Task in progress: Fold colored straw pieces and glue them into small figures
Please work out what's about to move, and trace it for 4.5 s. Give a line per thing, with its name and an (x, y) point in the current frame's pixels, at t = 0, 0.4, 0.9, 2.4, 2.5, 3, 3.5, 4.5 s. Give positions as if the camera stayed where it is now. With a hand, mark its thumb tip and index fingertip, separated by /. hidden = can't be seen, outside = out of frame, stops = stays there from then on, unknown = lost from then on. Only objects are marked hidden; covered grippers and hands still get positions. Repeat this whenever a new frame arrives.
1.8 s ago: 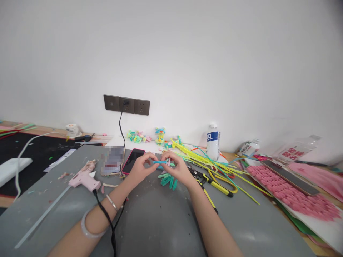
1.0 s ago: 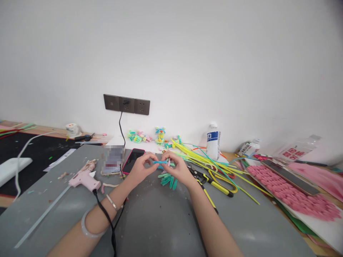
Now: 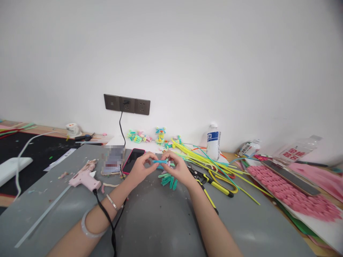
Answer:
right hand: (162, 163)/(162, 162) (163, 161)/(163, 160) (164, 159)/(164, 160) (167, 158)/(168, 159) (167, 159)/(168, 160) (166, 159)/(167, 161) (165, 161)/(165, 165) (165, 162)/(164, 167)

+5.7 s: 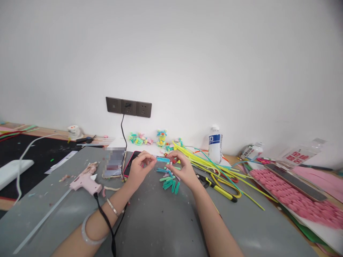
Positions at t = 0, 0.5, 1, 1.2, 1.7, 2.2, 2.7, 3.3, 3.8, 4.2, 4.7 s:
blue folded straw piece: (163, 160) (163, 160) (163, 160) (163, 161) (164, 161) (164, 161) (164, 161) (161, 159) (161, 160) (159, 156) (158, 154)
pink hot glue gun: (86, 181) (86, 181) (86, 181) (86, 181) (86, 181) (86, 181) (86, 181) (83, 180) (80, 177) (136, 140) (181, 166)
left hand: (155, 160)/(155, 162) (155, 161)/(155, 162) (156, 161)/(156, 162) (156, 161)/(156, 162) (155, 162)/(156, 163) (155, 162)/(156, 163) (155, 162)/(156, 164) (154, 161)/(155, 164) (154, 162)/(154, 164) (152, 157)/(152, 148) (150, 157)/(151, 159)
right hand: (166, 163)/(168, 158) (166, 162)/(166, 161) (166, 162)/(167, 162) (166, 162)/(166, 162) (166, 162)/(166, 162) (166, 162)/(166, 162) (166, 163)/(167, 156) (79, 200)/(92, 171) (88, 182)/(89, 172) (131, 149)/(122, 160) (183, 169)/(174, 171)

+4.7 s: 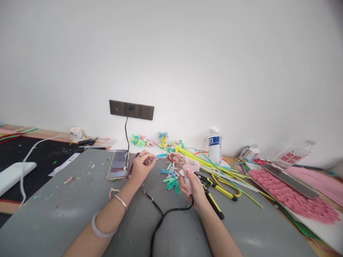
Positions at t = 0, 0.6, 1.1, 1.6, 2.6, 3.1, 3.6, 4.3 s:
right hand: (187, 169)/(178, 172) (181, 172)/(172, 176) (181, 171)/(173, 176) (183, 170)/(175, 176) (186, 169)/(178, 175) (183, 171)/(174, 177) (184, 170)/(176, 177) (187, 169)/(179, 176)

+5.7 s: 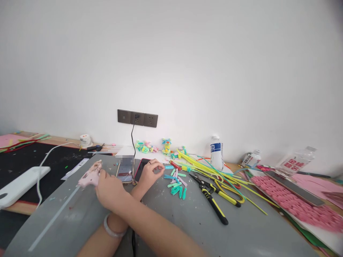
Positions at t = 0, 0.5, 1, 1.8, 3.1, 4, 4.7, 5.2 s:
blue folded straw piece: (169, 167) (166, 163) (165, 161) (166, 162) (177, 189) (176, 188) (176, 193) (173, 207)
pink hot glue gun: (91, 176) (101, 184) stops
blue folded straw piece: (168, 177) (168, 177) (169, 175) (179, 168) (185, 182) (181, 170) (186, 175) (186, 205)
left hand: (161, 169)/(164, 171) (160, 164)/(161, 166) (159, 163)/(160, 165) (160, 164)/(161, 166) (172, 186)/(171, 187) (171, 184)/(168, 186) (171, 188)/(168, 189) (169, 199)/(167, 198)
right hand: (97, 190)/(102, 175) (122, 196)/(123, 196) (169, 178)/(170, 178) (178, 169)/(179, 168) (185, 182)/(182, 181) (185, 169)/(185, 170) (188, 171)/(188, 174) (186, 195)/(184, 195)

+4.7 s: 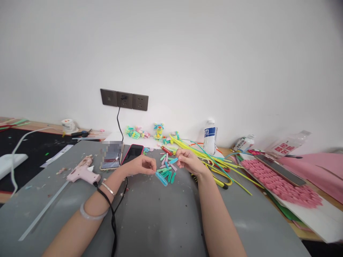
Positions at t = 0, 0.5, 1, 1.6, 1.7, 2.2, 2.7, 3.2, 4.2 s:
blue folded straw piece: (162, 178) (158, 192) (161, 177) (152, 146) (152, 146) (155, 149) (153, 147) (153, 148) (155, 162)
blue folded straw piece: (174, 161) (171, 191) (164, 169) (166, 143) (165, 144) (163, 149) (163, 153) (159, 157) (169, 149)
left hand: (157, 174)/(154, 175) (154, 185)/(152, 184) (156, 172)/(153, 173) (145, 149)/(147, 151) (146, 150)/(148, 152) (146, 153)/(150, 155) (146, 150)/(147, 152) (148, 151)/(148, 151) (148, 164)/(150, 166)
right hand: (176, 157)/(176, 160) (170, 181)/(169, 181) (167, 161)/(166, 164) (171, 146)/(172, 150) (170, 146)/(171, 151) (167, 148)/(169, 153) (166, 151)/(166, 152) (162, 154)/(163, 156) (173, 149)/(173, 150)

